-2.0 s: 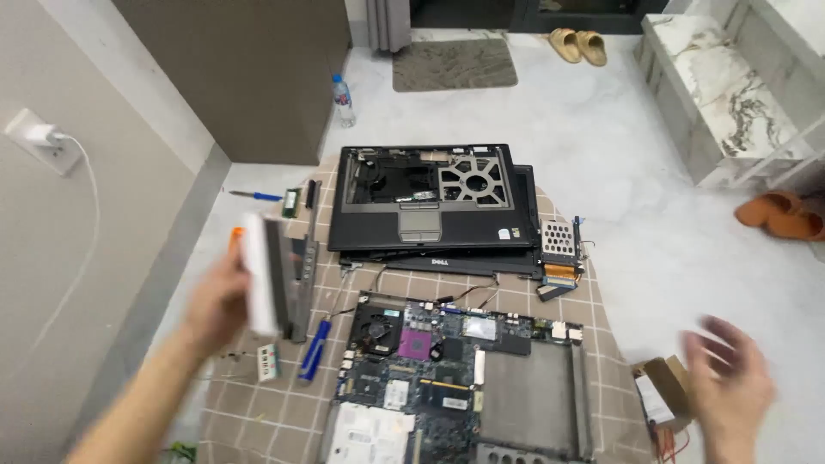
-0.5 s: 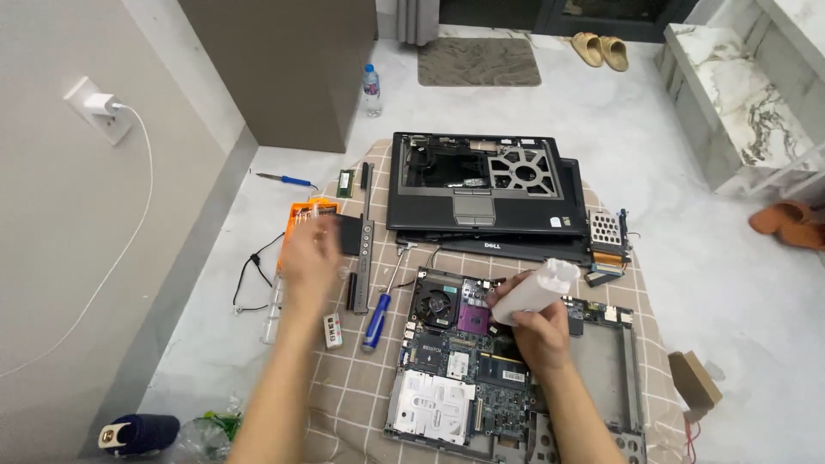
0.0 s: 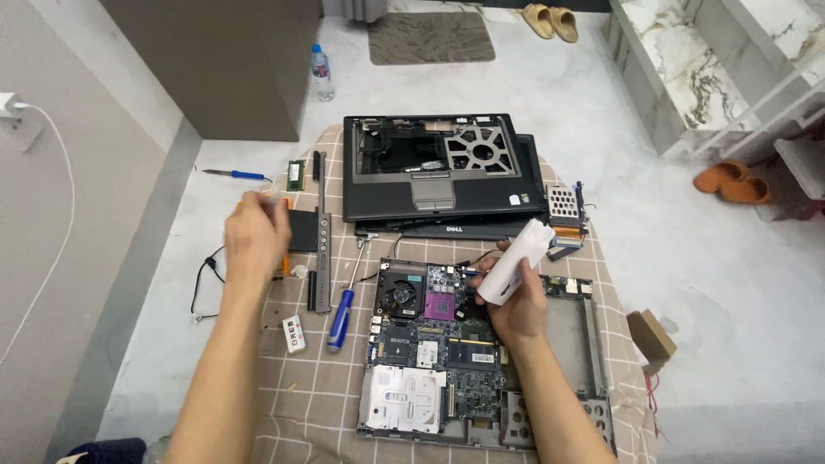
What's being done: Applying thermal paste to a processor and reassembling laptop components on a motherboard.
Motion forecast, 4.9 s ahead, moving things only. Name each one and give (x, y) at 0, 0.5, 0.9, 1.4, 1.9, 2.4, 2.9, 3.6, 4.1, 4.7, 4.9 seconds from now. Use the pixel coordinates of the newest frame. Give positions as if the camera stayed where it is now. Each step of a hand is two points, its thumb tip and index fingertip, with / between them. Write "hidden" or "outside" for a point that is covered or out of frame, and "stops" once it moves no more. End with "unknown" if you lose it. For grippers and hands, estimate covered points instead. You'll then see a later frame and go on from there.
white cleaning brush: (514, 263) (507, 264) (501, 272) (506, 262) (520, 276) (505, 280) (491, 283) (429, 260) (436, 263) (385, 250) (394, 247)
black coin cell battery: (462, 313) (462, 313) (462, 313) (462, 313) (462, 313) (462, 313) (459, 312) (456, 310) (459, 310) (460, 311) (447, 303)
left hand: (283, 204)/(267, 209) (434, 285)/(450, 274) (442, 297)/(454, 294) (450, 304)/(461, 302) (448, 303)/(459, 302) (446, 302)/(458, 302) (501, 312)/(475, 261) (461, 279)/(431, 242) (458, 287)/(438, 245) (411, 274)/(399, 229) (426, 270)/(397, 230)
right hand: (528, 258)/(502, 241) (518, 268)/(504, 242) (497, 277)/(501, 229) (478, 279)/(515, 234) (492, 298)/(508, 276) (469, 308)/(481, 291) (461, 295)/(474, 284) (448, 325)/(459, 304) (472, 313)/(464, 298) (471, 314)/(462, 300) (464, 308)/(460, 299)

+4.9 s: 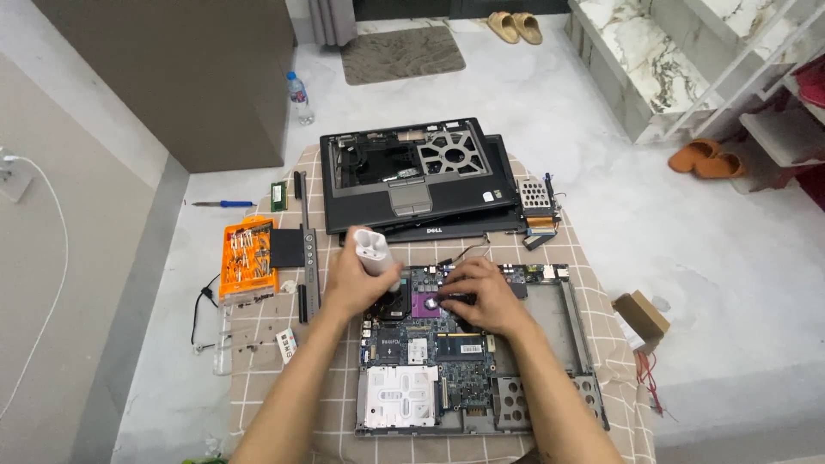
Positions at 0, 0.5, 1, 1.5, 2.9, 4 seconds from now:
white cleaning brush: (374, 253) (375, 237) (336, 250) (332, 263) (324, 262) (324, 262)
left hand: (405, 271)/(376, 236) (401, 253)/(369, 224) (374, 260)/(333, 236) (350, 268)/(314, 247) (363, 316)/(364, 320) (355, 307)/(365, 308)
right hand: (446, 305)/(441, 296) (429, 305)/(434, 299) (376, 335)/(383, 280) (385, 332)/(381, 278) (388, 330)/(384, 288) (387, 332)/(383, 290)

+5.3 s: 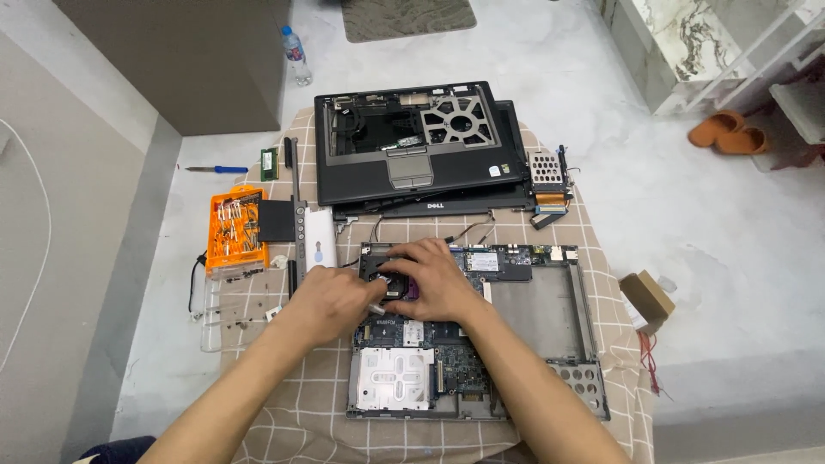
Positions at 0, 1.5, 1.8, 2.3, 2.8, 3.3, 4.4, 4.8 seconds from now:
white cleaning brush: (320, 240) (320, 240) (320, 240) (319, 232) (361, 280) (366, 284) (354, 289) (351, 292)
left hand: (359, 292)/(372, 292) (372, 292)/(380, 280) (368, 300)/(371, 267) (339, 252)/(296, 243) (382, 304)/(358, 279) (380, 306)/(361, 270) (376, 311)/(347, 272) (374, 314)/(346, 280)
right hand: (387, 312)/(382, 269) (392, 314)/(386, 268) (391, 318)/(386, 261) (390, 315)/(383, 260) (399, 278)/(392, 250) (430, 253)/(444, 241) (509, 290)/(496, 265) (506, 281)/(502, 261)

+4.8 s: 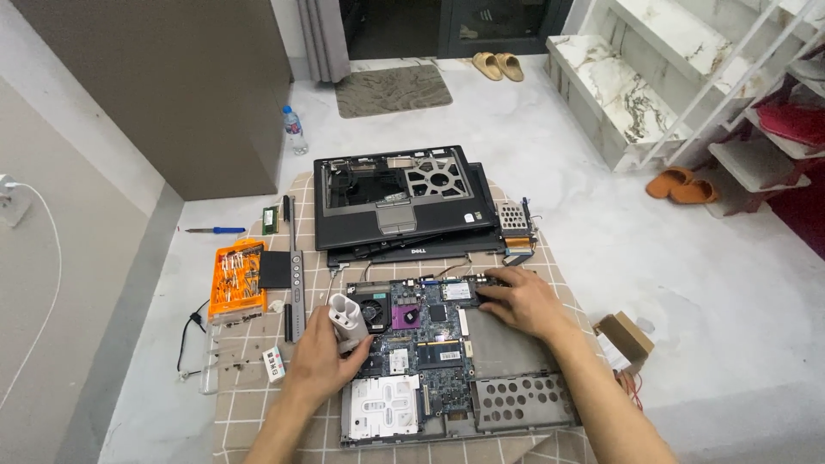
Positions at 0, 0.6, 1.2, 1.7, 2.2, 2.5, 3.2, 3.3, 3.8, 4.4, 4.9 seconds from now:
white cleaning brush: (347, 321) (358, 322) (355, 320) (348, 313) (375, 320) (363, 319) (436, 360) (429, 353) (453, 356) (454, 379) (441, 373)
left hand: (367, 340)/(342, 310) (377, 345)/(355, 312) (374, 344)/(348, 313) (370, 334)/(339, 299) (394, 335)/(360, 307) (388, 336)/(361, 310) (448, 391)/(432, 342) (430, 388)/(423, 338) (449, 395)/(453, 350) (436, 418)/(452, 373) (438, 406)/(437, 362)
right hand: (485, 308)/(480, 290) (478, 317)/(475, 268) (472, 274)/(465, 270) (481, 321)/(461, 269) (475, 310)/(455, 273) (470, 311)/(463, 267) (471, 309)/(464, 261) stops

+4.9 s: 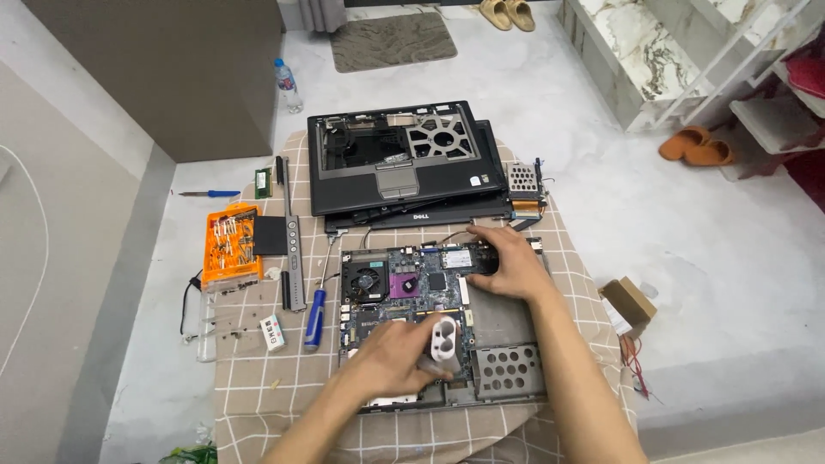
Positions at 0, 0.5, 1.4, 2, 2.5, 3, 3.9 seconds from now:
white cleaning brush: (443, 345) (465, 383) (414, 296) (381, 307) (373, 277) (367, 270) (370, 235)
left hand: (441, 378)/(440, 334) (459, 407)/(472, 358) (414, 326)/(415, 294) (375, 332)/(387, 313) (385, 311)/(375, 277) (385, 298)/(377, 265) (385, 266)/(377, 233)
right hand: (475, 281)/(470, 228) (477, 281)/(472, 229) (478, 285)/(474, 243) (475, 282)/(471, 240) (472, 284)/(469, 244) stops

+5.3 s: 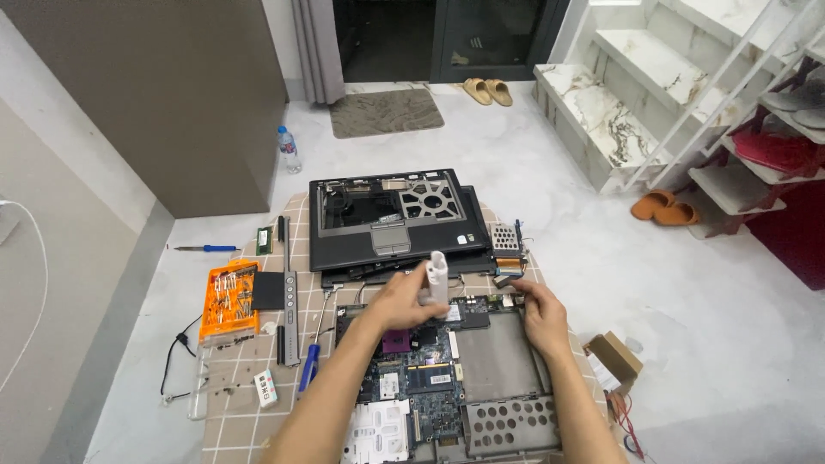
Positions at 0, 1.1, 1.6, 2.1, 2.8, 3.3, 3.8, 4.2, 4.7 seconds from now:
white cleaning brush: (437, 280) (527, 276) (542, 300) (562, 335) (539, 381) (504, 380) (480, 335) (507, 328) (510, 361)
left hand: (445, 314)/(434, 282) (529, 304)/(515, 273) (545, 330)/(531, 290) (566, 367)/(550, 322) (531, 411)/(521, 363) (491, 423)/(487, 368) (468, 369)/(466, 328) (489, 357)/(481, 327) (493, 391)/(483, 358)
right hand: (531, 298)/(511, 286) (577, 278)/(549, 271) (591, 269)/(541, 267) (522, 292)/(526, 273) (475, 327)/(491, 296) (469, 336)/(488, 291) (479, 322)/(488, 293) (486, 310)/(492, 295) (480, 313)/(490, 299)

